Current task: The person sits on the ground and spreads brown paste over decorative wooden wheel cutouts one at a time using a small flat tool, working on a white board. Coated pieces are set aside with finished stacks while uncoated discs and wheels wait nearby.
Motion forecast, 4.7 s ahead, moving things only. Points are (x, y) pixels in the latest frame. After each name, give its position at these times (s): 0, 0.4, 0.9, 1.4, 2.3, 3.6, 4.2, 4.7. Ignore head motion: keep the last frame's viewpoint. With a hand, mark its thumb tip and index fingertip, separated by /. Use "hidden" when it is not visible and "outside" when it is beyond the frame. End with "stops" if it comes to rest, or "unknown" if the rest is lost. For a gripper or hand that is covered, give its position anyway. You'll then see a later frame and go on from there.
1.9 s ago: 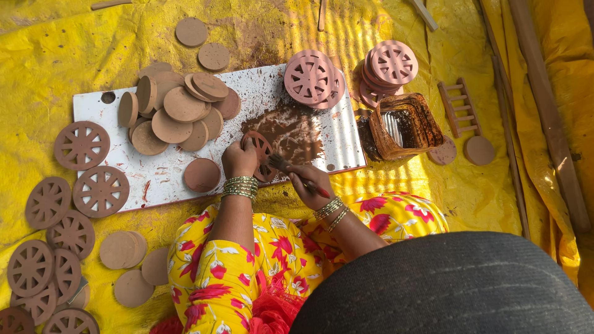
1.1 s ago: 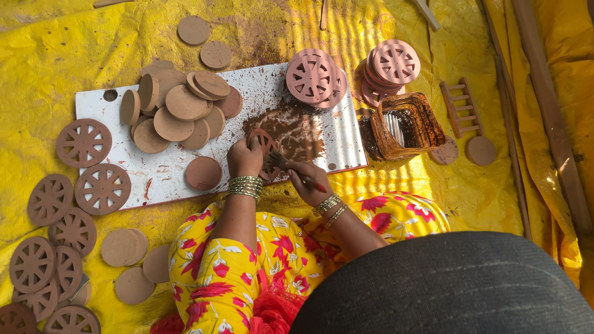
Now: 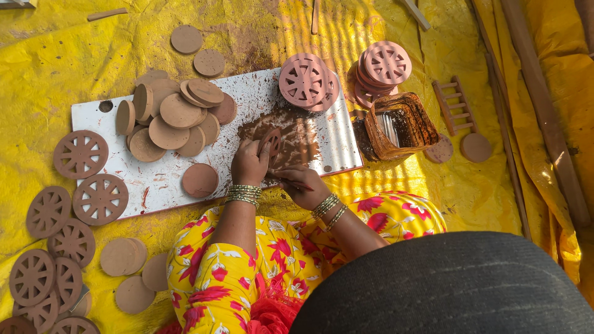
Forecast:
brown spoked wooden wheel: (270, 147) (274, 146) (274, 146) (272, 143) (264, 149) (262, 158) (260, 158) (271, 162)
flat paintbrush with red handle: (288, 181) (288, 176) (287, 178) (285, 177) (287, 177) (289, 180) (293, 173) (297, 163)
left hand: (268, 144)/(264, 147) (271, 145)/(266, 143) (273, 146)/(269, 140) (268, 145)/(265, 138) (259, 142)/(255, 141) (252, 143)/(252, 147) (249, 141)/(249, 149) (259, 149)/(254, 148)
right hand: (281, 187)/(277, 174) (283, 179)/(280, 168) (283, 182)/(280, 171) (280, 180)/(278, 169) (288, 180)/(281, 176) (285, 183)/(281, 176) (293, 174)/(291, 169) (293, 166)/(292, 158)

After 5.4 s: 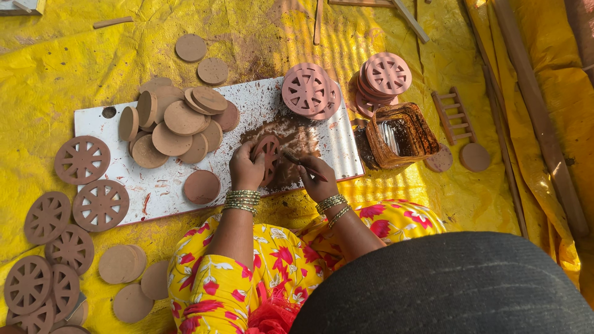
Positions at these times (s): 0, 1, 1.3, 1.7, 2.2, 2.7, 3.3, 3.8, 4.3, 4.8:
brown spoked wooden wheel: (265, 159) (277, 154) (273, 163) (271, 162) (264, 159) (263, 157) (276, 170) (284, 165) (282, 154) (289, 155)
flat paintbrush with red handle: (301, 164) (297, 162) (297, 163) (296, 162) (269, 195) (332, 144) (301, 156) (306, 154) (303, 166) (299, 172)
left hand: (262, 154)/(255, 143) (271, 155)/(269, 145) (265, 153)/(261, 144) (260, 152)/(257, 145) (247, 143)/(250, 137) (238, 147)/(242, 145) (260, 158)/(263, 156) (279, 170)/(280, 159) (264, 156)/(264, 145) (271, 159)/(272, 148)
right hand: (299, 167)/(301, 161) (299, 170)/(296, 162) (300, 171)/(298, 164) (297, 169)/(297, 161) (268, 204)/(265, 196) (334, 147)/(333, 142) (300, 160)/(299, 154) (305, 156)/(305, 150) (308, 172)/(304, 165) (299, 177)/(295, 170)

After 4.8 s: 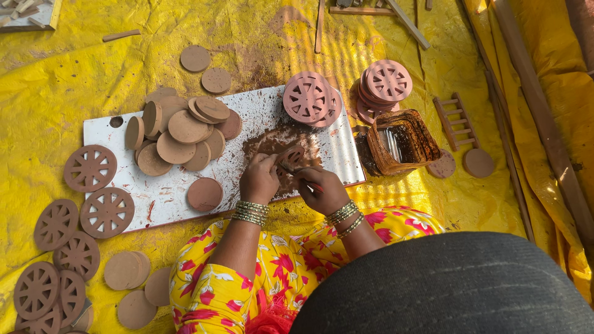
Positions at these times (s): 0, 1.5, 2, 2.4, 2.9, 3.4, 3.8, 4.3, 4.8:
brown spoked wooden wheel: (291, 161) (275, 151) (277, 140) (259, 133) (266, 140) (272, 149) (286, 157) stops
flat paintbrush with red handle: (301, 179) (297, 178) (375, 166) (413, 178) (392, 167) (362, 177) (351, 165) (316, 180) (309, 175)
left hand: (273, 166)/(274, 155) (260, 160)/(256, 146) (263, 149)/(256, 138) (244, 143)/(235, 135) (256, 151)/(248, 142) (265, 158)/(259, 150) (275, 163)/(271, 157) (269, 169)/(266, 152) (274, 163)/(272, 150)
right hand: (300, 184)/(297, 177) (297, 184)/(293, 176) (382, 165)/(379, 158) (428, 181)/(424, 173) (405, 168)/(401, 163) (368, 170)/(365, 167) (356, 157)/(353, 156) (317, 187)/(316, 181) (313, 186)/(312, 176)

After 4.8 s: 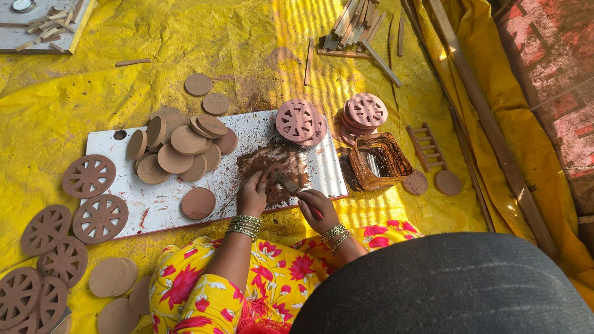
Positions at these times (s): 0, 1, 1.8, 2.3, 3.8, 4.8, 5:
flat paintbrush with red handle: (297, 193) (297, 192) (296, 201) (293, 201) (284, 209) (284, 210) (283, 214)
right hand: (300, 203)/(299, 194) (295, 196)/(295, 191) (296, 209)/(295, 202) (296, 210)/(294, 204) (287, 224)/(282, 217) stops

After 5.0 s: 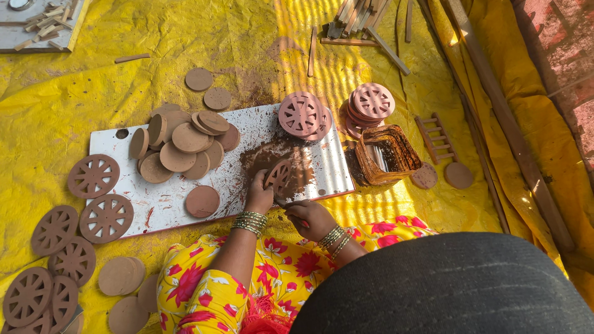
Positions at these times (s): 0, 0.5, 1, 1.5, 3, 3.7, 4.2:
flat paintbrush with red handle: (289, 210) (290, 206) (291, 204) (294, 203) (297, 195) (287, 205) (292, 197)
left hand: (272, 184)/(272, 168) (271, 186)/(268, 169) (268, 184)/(266, 171) (266, 185)/(263, 170) (264, 177)/(257, 169) (264, 180)/(260, 172) (271, 179)/(272, 175)
right hand: (292, 219)/(288, 214) (293, 215)/(289, 209) (294, 216)/(291, 208) (297, 215)/(294, 208) (301, 204)/(300, 197) (286, 216)/(285, 205) (291, 210)/(290, 198)

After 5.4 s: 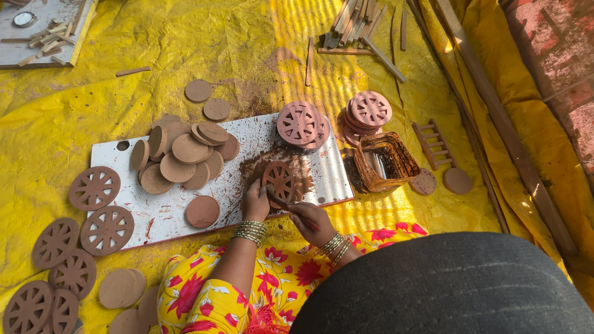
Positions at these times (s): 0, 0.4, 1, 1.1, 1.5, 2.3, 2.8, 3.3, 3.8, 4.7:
flat paintbrush with red handle: (291, 210) (306, 191) (295, 205) (287, 222) (302, 197) (311, 192) (295, 215) (292, 213) (309, 191) (318, 182)
left hand: (265, 186)/(269, 183) (267, 185)/(263, 177) (263, 187)/(264, 180) (263, 186)/(262, 179) (262, 187)/(263, 181) (262, 175)/(255, 164) (260, 181)/(261, 173) (266, 180)/(268, 170) (267, 182)/(268, 173) (278, 191)/(267, 185)
right hand: (293, 217)/(292, 208) (304, 202)/(304, 194) (295, 215)/(294, 205) (286, 228)/(285, 219) (303, 204)/(304, 198) (312, 198)/(312, 191) (294, 220)/(292, 212) (291, 219)/(290, 210) (307, 195)/(308, 190) (323, 182)/(320, 178)

